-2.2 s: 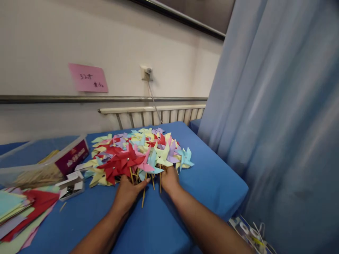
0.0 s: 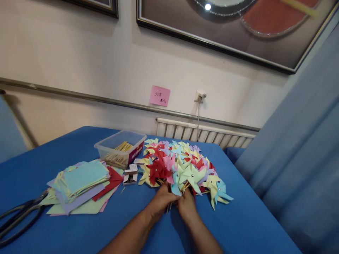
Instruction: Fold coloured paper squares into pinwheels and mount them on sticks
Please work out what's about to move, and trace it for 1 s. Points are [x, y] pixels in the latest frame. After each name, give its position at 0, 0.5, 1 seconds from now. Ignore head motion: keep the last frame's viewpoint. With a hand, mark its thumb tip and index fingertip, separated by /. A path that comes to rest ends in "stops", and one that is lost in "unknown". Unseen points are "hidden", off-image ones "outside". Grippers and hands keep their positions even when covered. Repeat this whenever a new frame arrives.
bunch of coloured paper pinwheels on sticks: [175, 174] [169, 173] [152, 170]
left hand: [184, 195]/[183, 178] [181, 185]/[179, 177] [166, 187]/[163, 178]
right hand: [176, 189]/[177, 179] [168, 201]/[168, 193] [165, 224]/[162, 216]

